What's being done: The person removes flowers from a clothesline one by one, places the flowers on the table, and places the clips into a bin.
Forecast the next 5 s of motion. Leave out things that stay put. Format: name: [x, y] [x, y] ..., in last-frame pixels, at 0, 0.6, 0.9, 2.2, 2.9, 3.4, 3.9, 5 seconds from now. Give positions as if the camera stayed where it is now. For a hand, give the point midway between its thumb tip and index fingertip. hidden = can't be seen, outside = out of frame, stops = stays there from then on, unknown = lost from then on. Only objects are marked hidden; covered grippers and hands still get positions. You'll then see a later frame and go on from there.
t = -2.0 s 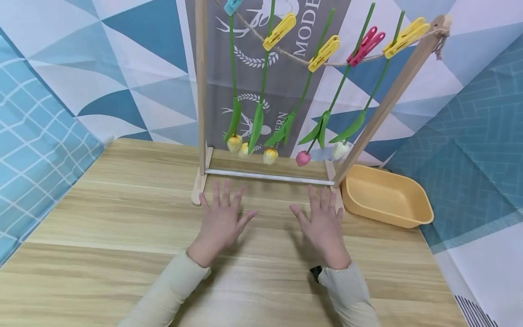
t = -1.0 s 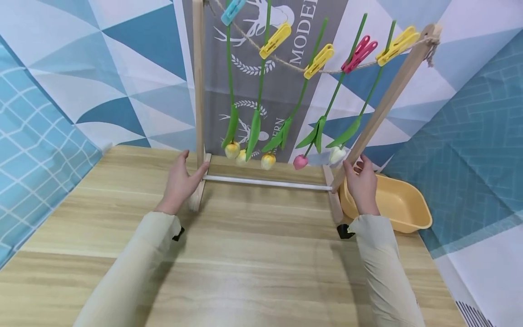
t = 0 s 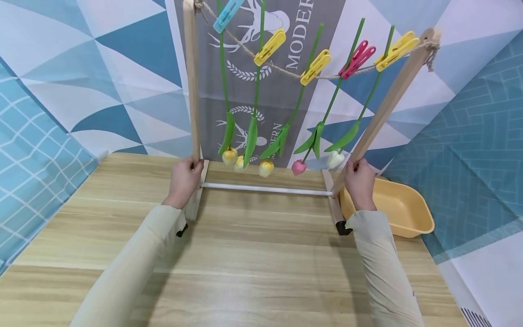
wooden clothesline rack: [266, 189] [266, 194] [267, 198] [265, 202] stops
left hand: [195, 166] [192, 170] [192, 172] [189, 178] [189, 179] [189, 179] [189, 179] [183, 183]
right hand: [348, 161] [351, 166] [352, 170] [352, 176] [352, 177] [352, 179] [352, 181] [353, 192]

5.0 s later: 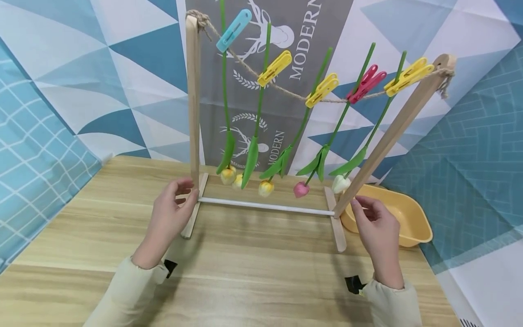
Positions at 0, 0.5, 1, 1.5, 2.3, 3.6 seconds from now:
left hand: [187, 186] [191, 189] [194, 180] [205, 160] [213, 131] [226, 77]
right hand: [352, 199] [338, 203] [321, 194] [299, 180] [271, 138] [244, 9]

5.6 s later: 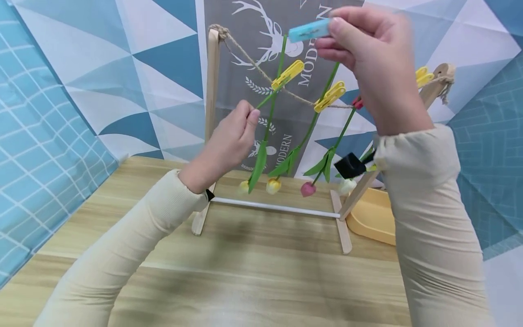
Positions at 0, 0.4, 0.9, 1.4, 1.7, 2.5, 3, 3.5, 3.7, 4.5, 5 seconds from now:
blue clip: hidden [336, 89] [355, 149] [383, 183] [387, 194] [381, 207] [373, 209] [368, 211] [364, 211] [361, 216] [362, 220]
yellow tulip with green stem: [229, 136] [228, 162] [225, 182] [229, 196] [236, 200] [255, 215] [261, 218] stops
left hand: [251, 117] [264, 153] [265, 182] [266, 199] [269, 205] [284, 223] [288, 225] [288, 228] [285, 229] [282, 231] [280, 229]

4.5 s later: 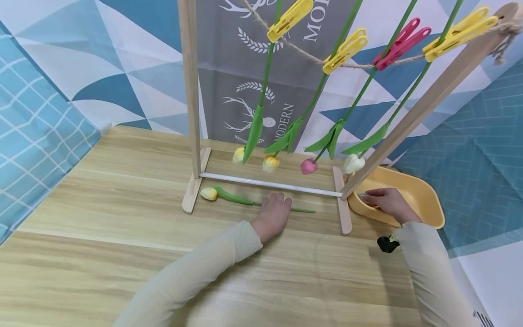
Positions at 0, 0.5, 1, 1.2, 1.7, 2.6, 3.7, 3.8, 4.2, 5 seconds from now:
left hand: [279, 210] [276, 208] [261, 203] [255, 204] [243, 207] [217, 194] [226, 141] [229, 134] [238, 104] [260, 61]
right hand: [362, 195] [363, 205] [363, 199] [365, 191] [351, 193] [321, 194] [304, 138] [302, 130] [293, 92] outside

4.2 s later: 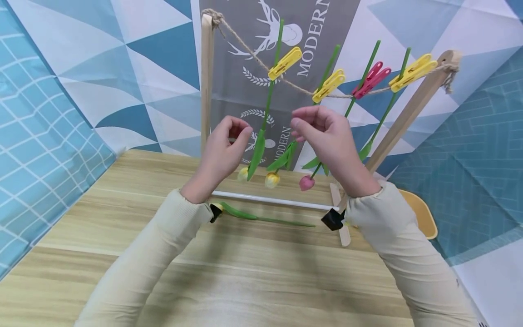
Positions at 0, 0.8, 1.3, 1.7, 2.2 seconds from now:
left hand: [244, 127] [262, 93] [272, 87] stops
right hand: [289, 117] [292, 51] [287, 43] [288, 49] [288, 52]

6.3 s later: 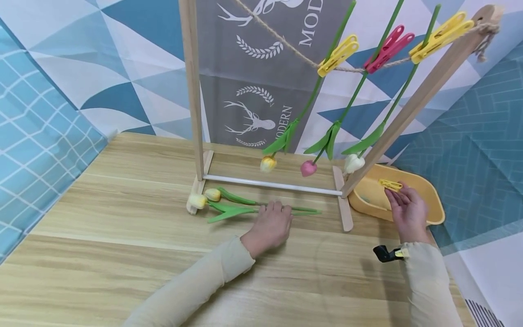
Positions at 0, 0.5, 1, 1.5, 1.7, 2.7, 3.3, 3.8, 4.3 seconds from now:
yellow clip: [391, 185] [385, 186] [380, 184] [372, 185] [368, 187] [363, 192] stops
left hand: [284, 219] [285, 221] [284, 222] [283, 223] [283, 223] [278, 218] [269, 215] [266, 214] [263, 212]
right hand: [401, 183] [394, 185] [389, 181] [377, 180] [370, 183] [365, 192] unknown

